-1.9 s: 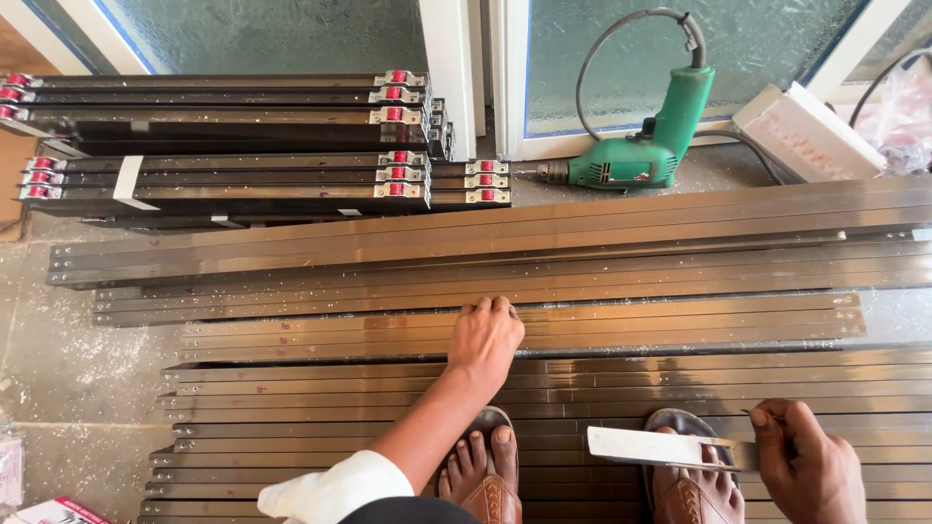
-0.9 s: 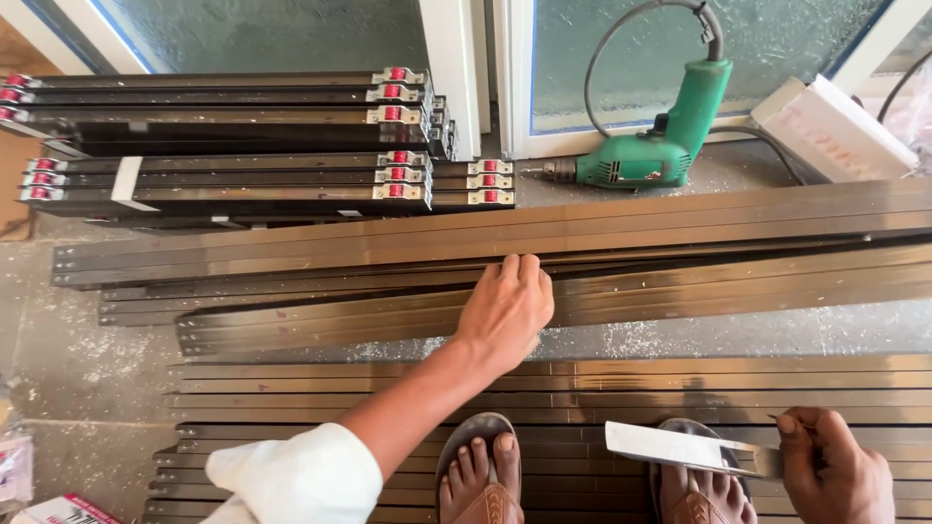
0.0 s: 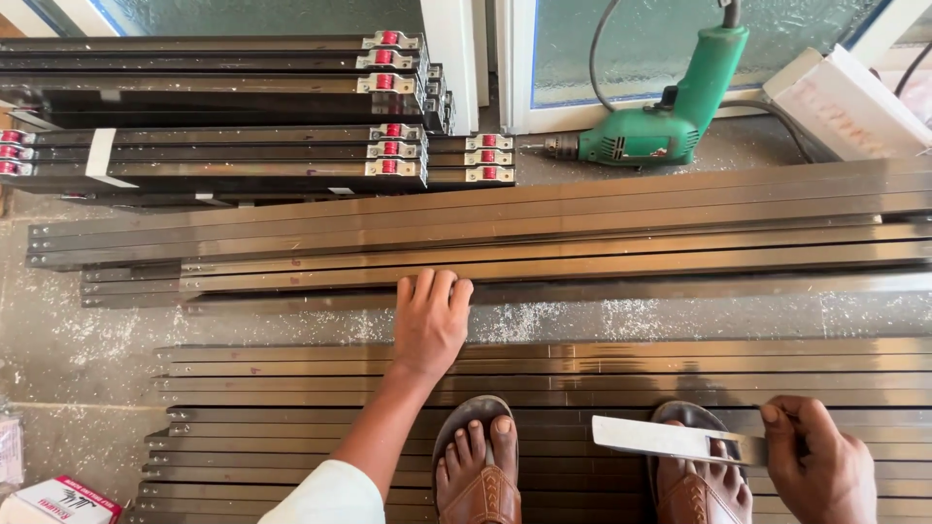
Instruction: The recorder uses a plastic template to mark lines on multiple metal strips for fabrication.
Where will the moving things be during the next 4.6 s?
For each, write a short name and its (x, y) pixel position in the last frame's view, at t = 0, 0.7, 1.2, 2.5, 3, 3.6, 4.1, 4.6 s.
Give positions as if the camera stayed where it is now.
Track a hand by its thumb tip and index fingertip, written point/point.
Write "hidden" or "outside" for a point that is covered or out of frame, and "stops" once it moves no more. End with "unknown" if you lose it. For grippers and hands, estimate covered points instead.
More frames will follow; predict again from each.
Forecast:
white slotted marking template: (693, 442) (657, 433) (654, 398) (642, 398) (643, 401) (638, 399) (644, 406) (641, 409)
long bronze metal strip: (561, 268) (620, 385) (619, 394) (605, 393) (599, 394) (600, 392) (607, 398) (603, 401)
long bronze metal strip: (561, 252) (556, 273) stops
left hand: (466, 297)/(464, 289) (554, 382)/(551, 369) (583, 409)/(590, 376) (557, 393)/(592, 366) (566, 396)/(595, 364) (564, 400)/(590, 374) (565, 409)/(593, 378) (569, 400)/(592, 375)
right hand: (770, 407)/(778, 412) (740, 408)/(746, 411) (704, 381)/(711, 382) (627, 395)/(632, 396) (632, 395)/(631, 400) (656, 401)/(658, 407) (648, 420)/(648, 408) (653, 416)/(657, 406)

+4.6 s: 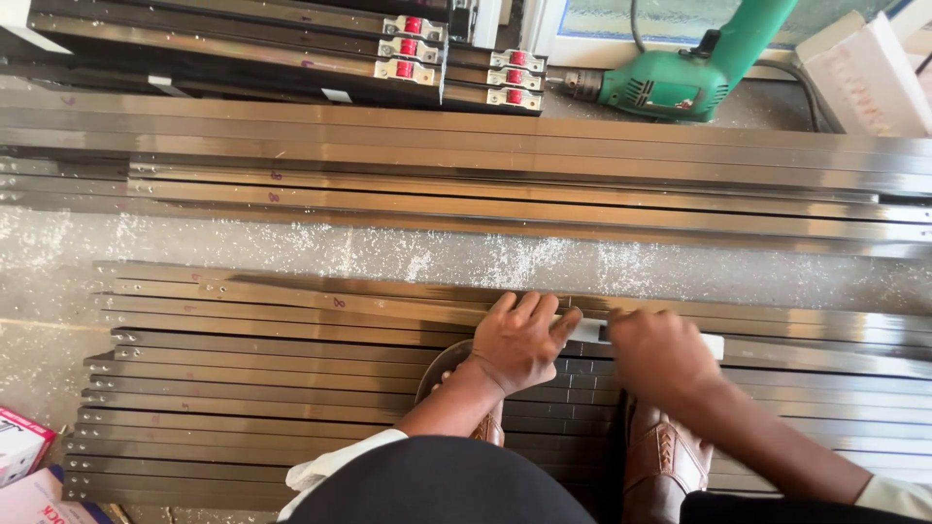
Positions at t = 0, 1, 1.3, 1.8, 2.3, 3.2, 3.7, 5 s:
white slotted marking template: (619, 336) (661, 343) (664, 339) (657, 341) (655, 339) (649, 332) (653, 335) (641, 345)
long bronze metal strip: (582, 329) (614, 355) (615, 354) (612, 352) (610, 350) (603, 344) (602, 351) (595, 355)
left hand: (548, 329)/(573, 304) (589, 360)/(600, 338) (585, 358)/(603, 333) (582, 358)/(604, 340) (584, 357)/(600, 334) (578, 354)/(597, 332) (583, 358)/(596, 337) (587, 355)/(591, 335)
right hand: (631, 342)/(635, 332) (642, 347)/(646, 350) (653, 359)/(638, 353) (650, 346)/(635, 346) (698, 345)/(678, 331) (681, 343)/(681, 333) (643, 361)/(639, 363) (688, 320)/(688, 324)

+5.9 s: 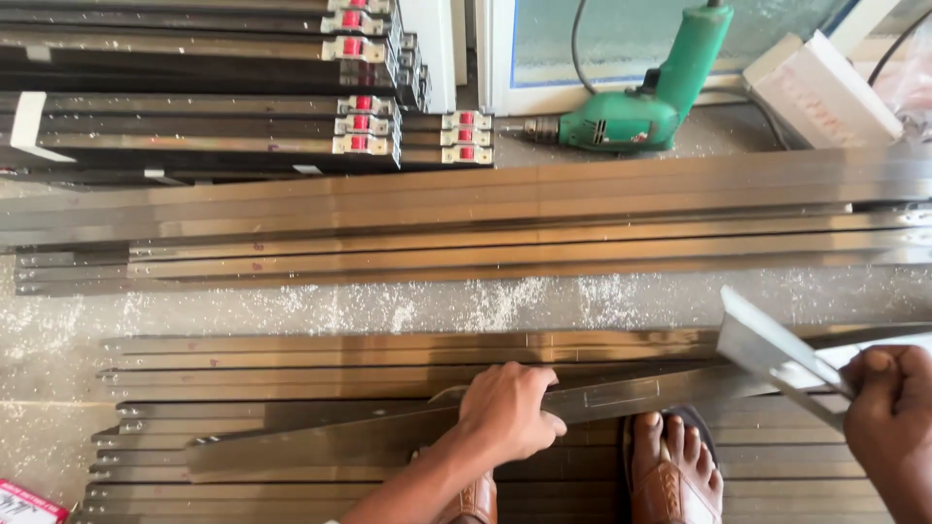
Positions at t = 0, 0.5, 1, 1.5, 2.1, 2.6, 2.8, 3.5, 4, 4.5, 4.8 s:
white slotted marking template: (798, 365) (740, 340) (748, 367) (706, 390) (651, 385) (642, 375) (640, 372) (638, 372) (634, 374) (634, 377) (624, 379)
long bronze metal strip: (575, 406) (537, 321) (573, 327) stops
long bronze metal strip: (532, 253) (532, 253) (484, 272) (591, 356) (610, 386) (606, 375) (603, 374) (599, 372) (597, 378) (592, 382) (593, 388)
left hand: (556, 422)/(545, 382) (475, 335)/(472, 323) (424, 266)/(435, 255) (509, 354)/(507, 342) (553, 408)/(568, 357) (546, 371)/(577, 351) (548, 369)/(575, 346) (566, 373)/(576, 347) (554, 369)/(570, 352) (549, 371)/(574, 351) (545, 372)/(583, 344)
right hand: (880, 358)/(866, 382) (664, 392)/(645, 393) (552, 422)/(525, 414) (796, 367)/(793, 372) (667, 354)/(677, 363) (680, 365)/(687, 362) (676, 370)/(683, 367) (643, 388)/(644, 381) (626, 376)/(627, 370) (624, 377)/(629, 379) (631, 379)/(616, 369)

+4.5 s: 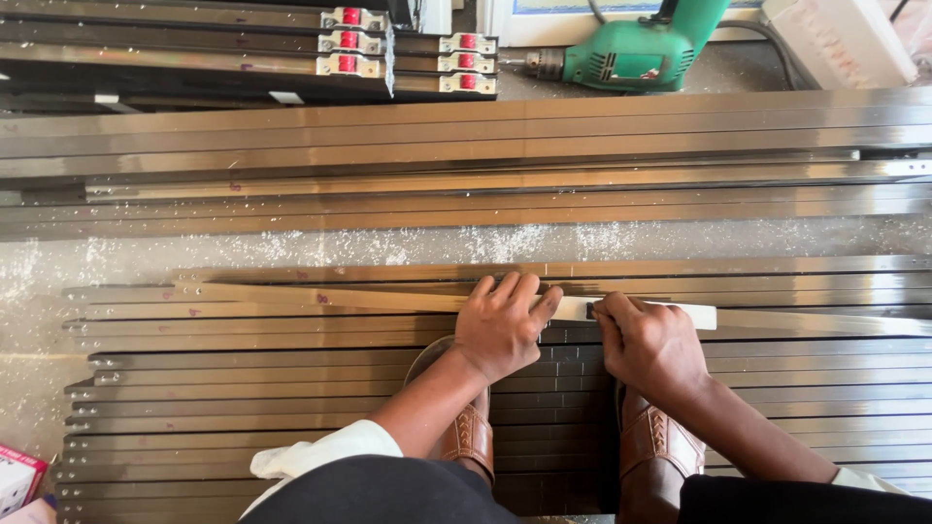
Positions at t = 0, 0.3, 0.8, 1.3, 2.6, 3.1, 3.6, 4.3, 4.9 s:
white slotted marking template: (612, 311) (602, 314) (606, 312) (606, 313) (646, 319) (647, 313) (640, 318) stops
long bronze metal strip: (568, 309) (568, 311) (567, 308) (565, 306) (590, 336) (594, 331) (592, 333) (589, 333) (584, 333)
left hand: (528, 308)/(554, 288) (524, 309)/(562, 279) (520, 317)/(550, 286) (528, 329)/(555, 288) (566, 335)/(581, 312) (559, 335)/(581, 310) (559, 335)/(580, 310) (551, 340)/(572, 311) (552, 338)/(573, 316)
right hand: (602, 311)/(606, 313) (608, 314)/(595, 306) (627, 314)/(628, 321) (606, 325)/(614, 320) (628, 330)/(632, 330) (622, 323)/(623, 324) (618, 327)/(619, 327) (630, 318)/(639, 325) (659, 327)/(667, 318)

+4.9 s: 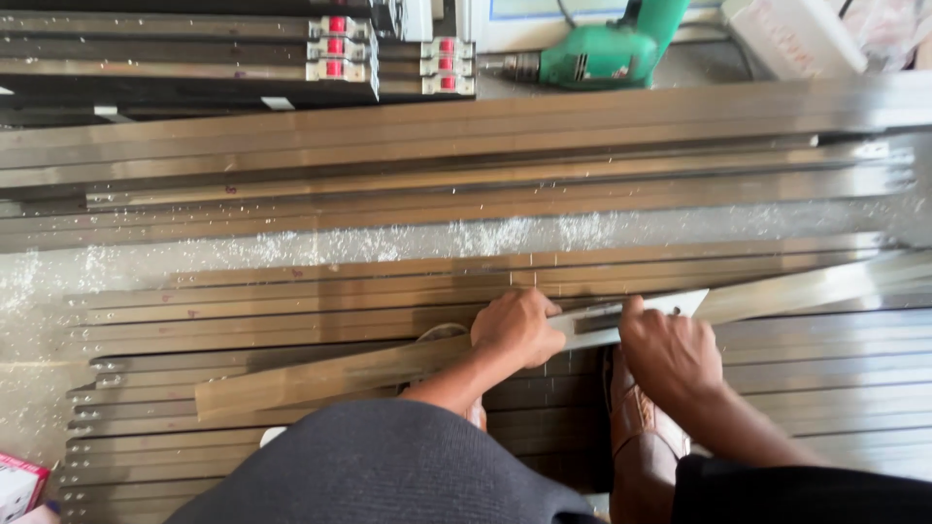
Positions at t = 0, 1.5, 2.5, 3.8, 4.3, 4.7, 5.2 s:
white slotted marking template: (615, 320) (607, 316) (620, 335) hidden (565, 388) (563, 394) (586, 383)
long bronze metal strip: (536, 261) (536, 261) (536, 261) (509, 235) (528, 244) stops
long bronze metal strip: (568, 336) (564, 332) (571, 351) (509, 252) (529, 260) stops
long bronze metal strip: (498, 172) (498, 172) (498, 172) (498, 172) (463, 176) (482, 180) (495, 170)
left hand: (535, 342)/(555, 320) (537, 338)/(553, 319) (544, 366)/(539, 308) (465, 244)/(460, 229) (436, 215)/(443, 186) (443, 208)/(445, 173) (449, 195)/(451, 184)
right hand: (638, 326)/(646, 316) (601, 325)/(605, 322) (637, 288)/(634, 290) (604, 325)/(607, 324) (604, 355)/(613, 356) (599, 354)/(609, 347) (600, 349)/(605, 341)

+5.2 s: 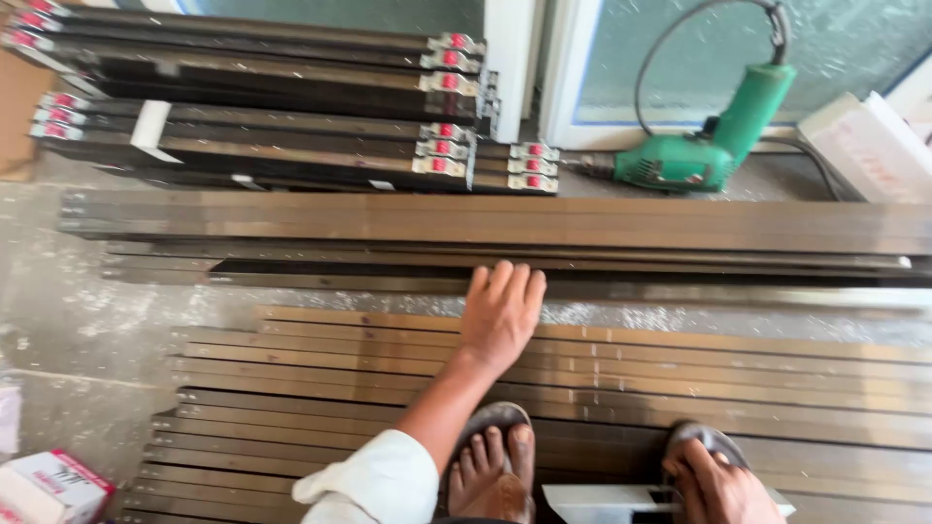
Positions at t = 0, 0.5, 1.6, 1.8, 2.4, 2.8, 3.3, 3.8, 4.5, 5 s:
white slotted marking template: (655, 504) (663, 520) (651, 384) (651, 382) (648, 384) (643, 386) (636, 389) (636, 395) stops
long bronze metal strip: (575, 277) (612, 366) (610, 379) (606, 378) (600, 380) (599, 382) (592, 384) (583, 390) (586, 389) (578, 390)
small thin metal scriber: hidden hidden hidden hidden hidden hidden (623, 385) (618, 390) (635, 393) (647, 395)
left hand: (529, 292)/(532, 282) (581, 370)/(584, 356) (584, 388)/(587, 358) (578, 383)/(592, 357) (574, 383)/(595, 361) (569, 382)/(573, 368) (563, 384)/(572, 373) (568, 393)/(573, 377) (573, 391)/(572, 379) (572, 391)/(578, 374)
right hand: (673, 466)/(679, 458) (681, 472)/(688, 467) (745, 387)/(748, 387) (750, 383)/(753, 383) (747, 382)/(747, 384) (695, 372)/(697, 372) (627, 391)/(620, 379) (625, 394)/(629, 396) (633, 400)/(635, 404) (654, 402)/(657, 403)

